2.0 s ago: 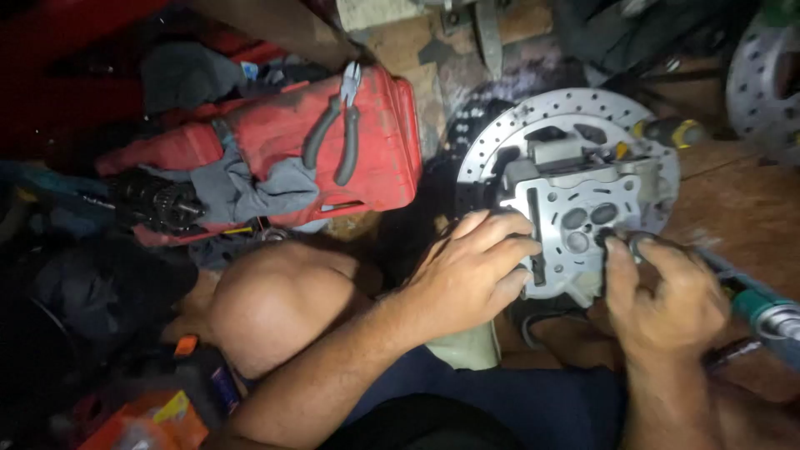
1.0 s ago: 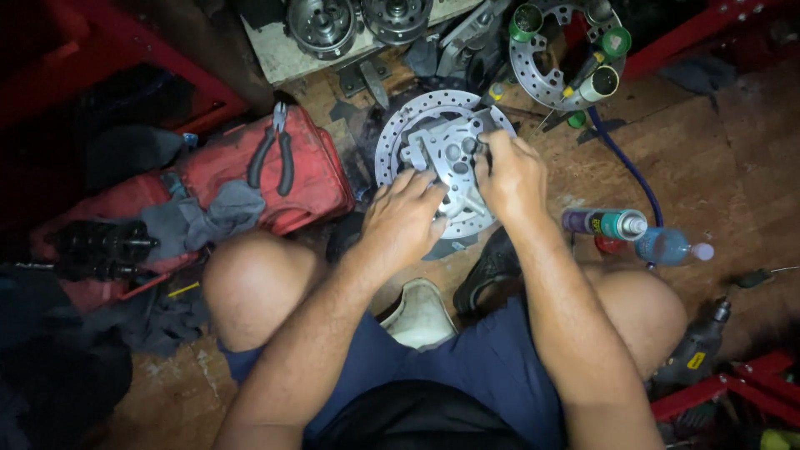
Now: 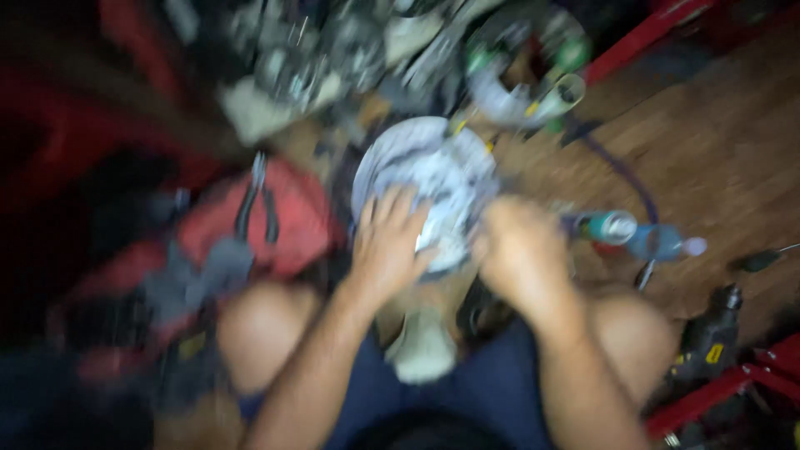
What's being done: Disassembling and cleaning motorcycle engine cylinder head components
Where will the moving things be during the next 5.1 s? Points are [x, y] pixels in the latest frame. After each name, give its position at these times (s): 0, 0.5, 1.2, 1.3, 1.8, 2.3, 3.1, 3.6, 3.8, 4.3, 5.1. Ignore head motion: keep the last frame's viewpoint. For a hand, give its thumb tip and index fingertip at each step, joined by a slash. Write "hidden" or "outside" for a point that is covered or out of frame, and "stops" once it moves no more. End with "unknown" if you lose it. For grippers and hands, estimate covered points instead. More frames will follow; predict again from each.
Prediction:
aluminium cylinder head: [440, 200] [425, 194] [433, 190] stops
left hand: [433, 252]/[429, 204] [459, 241]/[446, 201] [337, 284]/[331, 278] [393, 304]/[380, 297] outside outside outside outside outside outside outside
right hand: [480, 242]/[488, 221] [461, 195]/[468, 181] [716, 381]/[689, 356] [757, 329]/[699, 322] outside outside outside outside outside outside outside

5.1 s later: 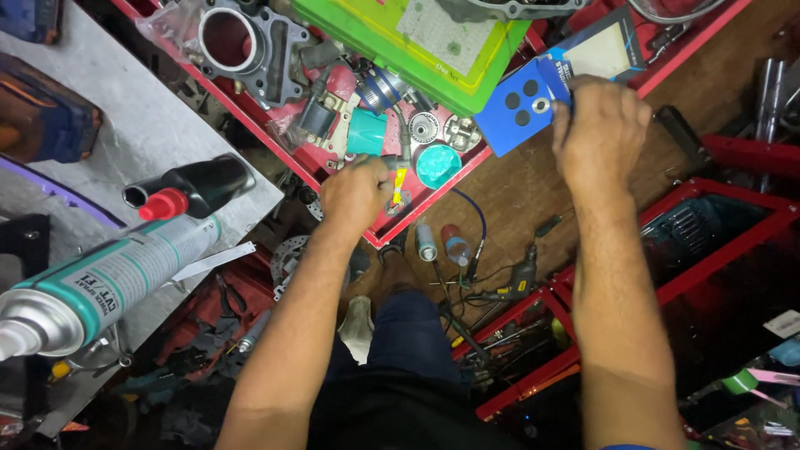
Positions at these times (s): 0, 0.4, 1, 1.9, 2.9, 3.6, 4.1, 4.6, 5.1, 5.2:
steel valve spring: hidden hidden hidden [320, 294] hidden [306, 366] [268, 390] [305, 323] [303, 361] [298, 381]
round valve spring retainer: hidden hidden hidden hidden hidden [320, 358] [282, 381] [314, 309] hidden hidden
left hand: [391, 187]/[389, 184] [383, 187]/[390, 171] [365, 187]/[373, 171] [339, 296]/[335, 288] [338, 287]/[346, 272] [282, 353]/[326, 339] [253, 379]/[283, 365] [287, 314]/[314, 298] [292, 350]/[311, 339] [290, 361]/[310, 349]
right hand: [556, 104]/[573, 86] [536, 111]/[541, 90] [555, 119]/[571, 113] [383, 177]/[391, 183] [384, 196]/[394, 194] [279, 417]/[281, 402] [259, 412]/[254, 394] [301, 327]/[296, 321] [307, 367]/[309, 363] [301, 382]/[303, 376]

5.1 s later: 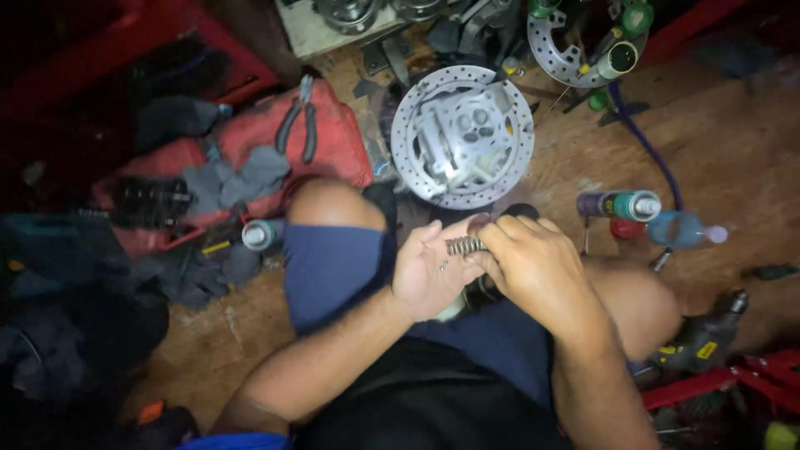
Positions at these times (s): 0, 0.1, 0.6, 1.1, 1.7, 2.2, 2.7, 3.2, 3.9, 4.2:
steel valve spring: [464, 246] [448, 281] [528, 263] [488, 173] [381, 199] [320, 147] stops
thin metal spring seat washer: hidden hidden hidden hidden hidden hidden [340, 129] [324, 131] stops
round valve spring retainer: hidden hidden hidden [407, 169] [310, 184] [241, 195] [251, 179] [255, 170] [329, 169] [356, 173]
left hand: [436, 223]/[486, 215] [418, 245]/[471, 238] [398, 229]/[419, 230] [393, 143]/[422, 146] [146, 124]/[187, 138] [217, 173]/[239, 181] [237, 166]/[257, 155] [231, 158]/[256, 141] [292, 166]/[314, 158] [302, 166]/[325, 161]
right hand: [473, 257]/[487, 248] [451, 285]/[462, 271] [537, 276]/[539, 241] [482, 185]/[487, 169] [380, 210]/[380, 189] [326, 162]/[326, 146] [343, 129]/[336, 126] [327, 130]/[318, 119] [328, 172]/[328, 160] [353, 172]/[358, 167]

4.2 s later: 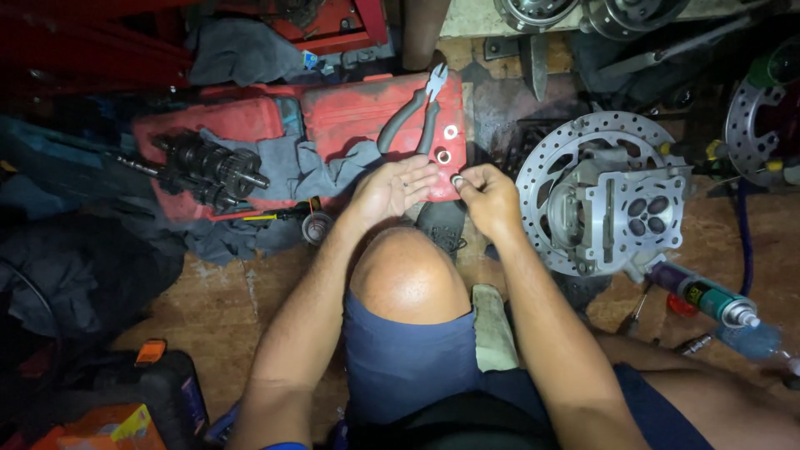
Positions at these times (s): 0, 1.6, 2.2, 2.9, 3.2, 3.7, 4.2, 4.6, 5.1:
grey cleaning rag: [354, 162] [354, 162] [349, 150] [545, 321] [560, 314] [637, 385] [567, 349] [580, 376] [696, 244]
round valve spring retainer: [459, 183] [451, 167] stops
left hand: [406, 163]/[427, 157] [347, 283]/[354, 273] [342, 167]/[327, 138] [528, 373]/[559, 365] [517, 303]/[534, 300] [601, 398]/[631, 365] [592, 357]/[586, 348] [608, 361]/[605, 377] [592, 228]/[574, 198]
right hand: [458, 182]/[463, 177] [490, 330]/[486, 297] [506, 352]/[500, 322] [568, 388]/[604, 335] [626, 376]/[617, 363] [766, 449]/[730, 402] [576, 392]/[612, 353] [633, 392]/[642, 378] [733, 241]/[744, 240]

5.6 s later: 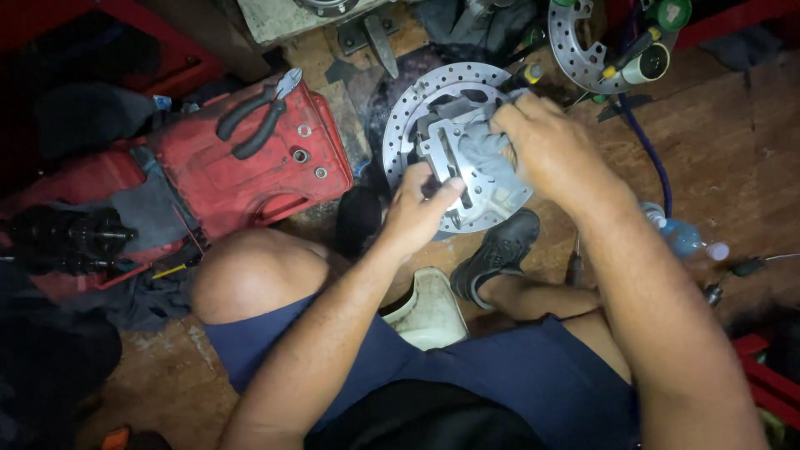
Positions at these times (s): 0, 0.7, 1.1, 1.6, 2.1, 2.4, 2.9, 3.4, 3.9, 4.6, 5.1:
aluminium cylinder head: [469, 162] [471, 160] [473, 154] [474, 161] [488, 217] [425, 244] [447, 210] [459, 218] [452, 219] [446, 217] [446, 217]
grey cleaning rag: [491, 160] [489, 146] [494, 140] [488, 146] [523, 239] hidden hidden hidden hidden hidden hidden
left hand: [460, 182]/[434, 170] [468, 162]/[429, 157] [480, 158]/[436, 154] [480, 158]/[436, 149] [582, 280]/[509, 238] [580, 285]/[520, 246] [452, 223]/[434, 179] [457, 251]/[443, 193] [433, 221]/[427, 184] [306, 111]/[305, 115] [468, 261]/[458, 265]
right hand: [501, 157]/[494, 140] [498, 179]/[500, 171] [472, 224]/[487, 163] [472, 213]/[487, 169] [476, 276]/[528, 234] [487, 245]/[477, 232] [484, 213]/[460, 207] [489, 223]/[474, 219] [533, 233]/[530, 232] [541, 256]/[555, 250] [519, 271]/[533, 259]

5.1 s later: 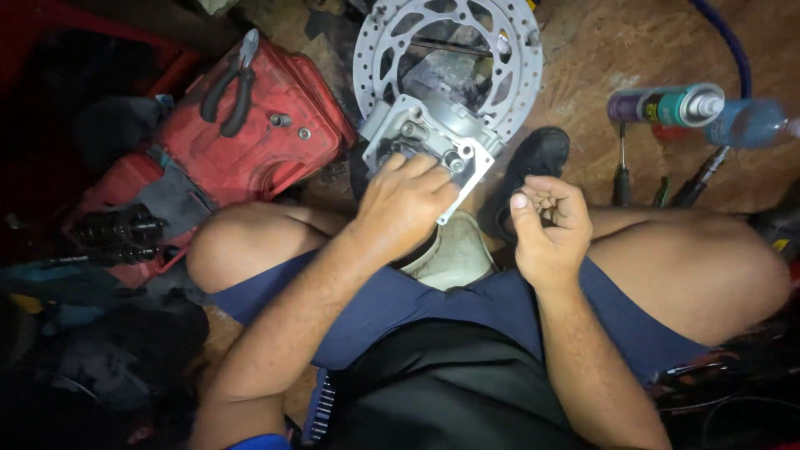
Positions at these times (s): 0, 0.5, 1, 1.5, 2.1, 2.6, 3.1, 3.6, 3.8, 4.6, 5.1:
steel valve spring: [280, 120] [280, 120] [280, 120] [280, 120] [356, 172] [441, 231] [471, 218] [450, 190] [451, 170] stops
left hand: [453, 194]/[444, 199] [407, 195]/[407, 184] [235, 274]/[208, 250] [254, 125]/[261, 106] [317, 166]/[315, 146] [432, 243]/[450, 216] [436, 245]/[433, 210] [388, 207]/[366, 171] [363, 197]/[335, 163] [248, 135]/[257, 129] [273, 131]/[274, 133]
right hand: [518, 195]/[532, 179] [533, 198]/[545, 183] [518, 193]/[527, 185] [502, 190]/[511, 181] [497, 203]/[506, 187] [456, 240]/[452, 211] [475, 233]/[485, 208] [450, 206]/[453, 188] [451, 206]/[451, 189] [451, 216]/[457, 206] [423, 214]/[426, 208]

